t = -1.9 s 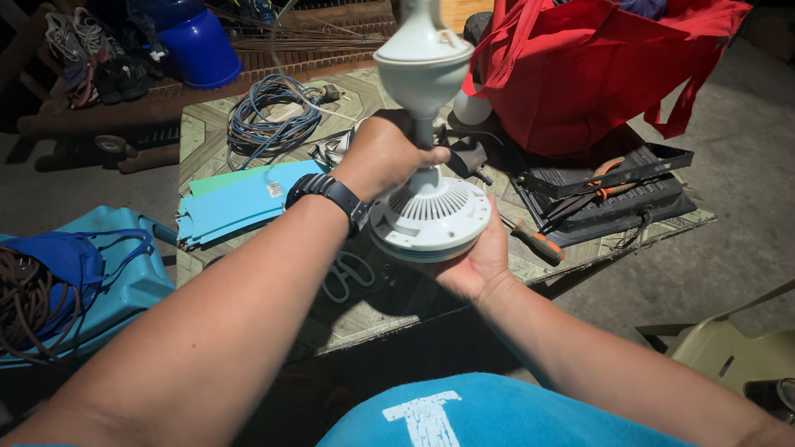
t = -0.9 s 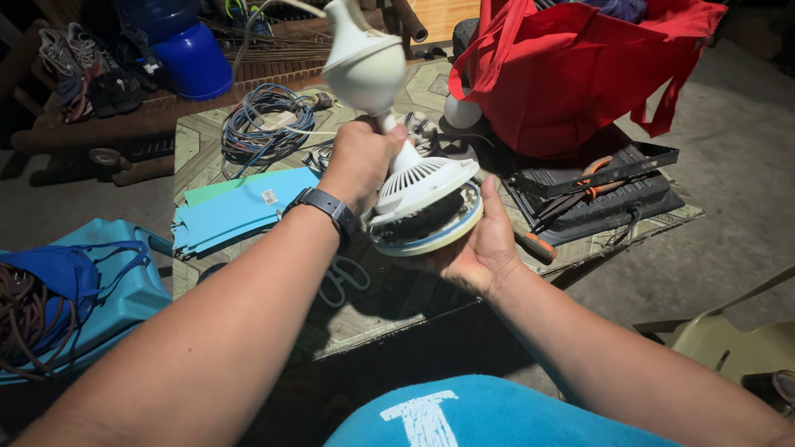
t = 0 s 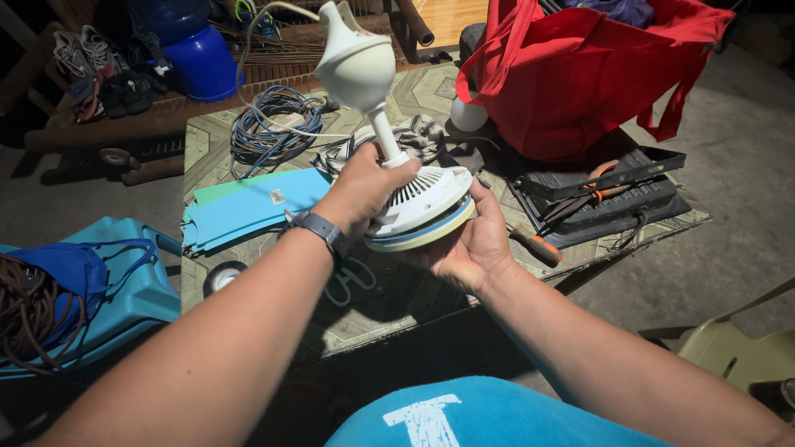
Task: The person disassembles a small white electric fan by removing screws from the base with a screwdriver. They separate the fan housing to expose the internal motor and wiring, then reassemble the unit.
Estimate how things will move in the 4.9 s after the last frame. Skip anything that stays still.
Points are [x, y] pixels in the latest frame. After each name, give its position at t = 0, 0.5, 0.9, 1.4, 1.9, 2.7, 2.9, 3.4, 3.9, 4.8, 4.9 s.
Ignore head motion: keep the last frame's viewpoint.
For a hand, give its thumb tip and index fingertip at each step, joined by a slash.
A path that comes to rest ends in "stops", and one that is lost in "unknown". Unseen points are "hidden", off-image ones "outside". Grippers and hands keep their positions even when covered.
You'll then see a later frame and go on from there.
white electric fan: [400, 171] [402, 156] [409, 166] [410, 165] [386, 146] [384, 136] [383, 132] [369, 117] [362, 98] stops
thin blue plastic ring: [424, 231] [428, 240] [410, 242] [409, 239] [410, 242] [447, 215] [452, 213] [474, 165] [474, 174] [463, 183] [467, 183]
left hand: [416, 164]/[402, 159] [397, 119]/[403, 140] [409, 135]/[390, 161] [407, 138]/[397, 146] [376, 112]/[381, 129] [373, 94]/[377, 107] [371, 95]/[376, 110] [351, 76]/[358, 85] [339, 55]/[349, 70] [354, 55]/[362, 72] [347, 56]/[356, 74]
right hand: [472, 176]/[414, 183] [473, 183]/[421, 193] [453, 211]/[456, 218] [455, 207]/[455, 214] [454, 212]/[445, 220] [490, 208]/[486, 215] [493, 206]/[494, 214] [491, 203]/[491, 204] [483, 209]/[490, 202] [510, 178]/[506, 187] [516, 179]/[511, 187]

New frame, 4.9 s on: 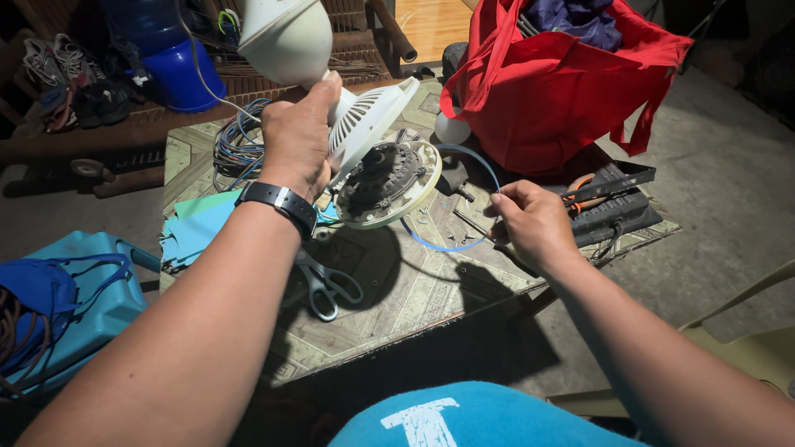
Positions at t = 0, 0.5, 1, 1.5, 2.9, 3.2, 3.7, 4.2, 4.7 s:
white electric fan: [352, 119] [351, 118] [353, 118] [367, 132] [376, 132] [376, 137] [390, 151] [414, 180] [407, 199]
thin blue plastic ring: [448, 199] [451, 184] [427, 218] [452, 230] [434, 208] [410, 225] [405, 234] [415, 248] [410, 262]
left hand: [332, 76]/[340, 93] [332, 76]/[340, 88] [336, 74]/[343, 87] [357, 93]/[363, 116] [365, 96]/[371, 119] [367, 99]/[376, 110] [380, 115]/[375, 126] [418, 157]/[407, 167] [410, 175]/[400, 185]
right hand: [495, 195]/[491, 202] [496, 186]/[490, 196] [463, 232]/[461, 215] [452, 196]/[456, 180] [440, 157]/[435, 162] [430, 165]/[423, 173] [440, 177]/[435, 183] [448, 200]/[440, 203] [446, 227]/[442, 225]

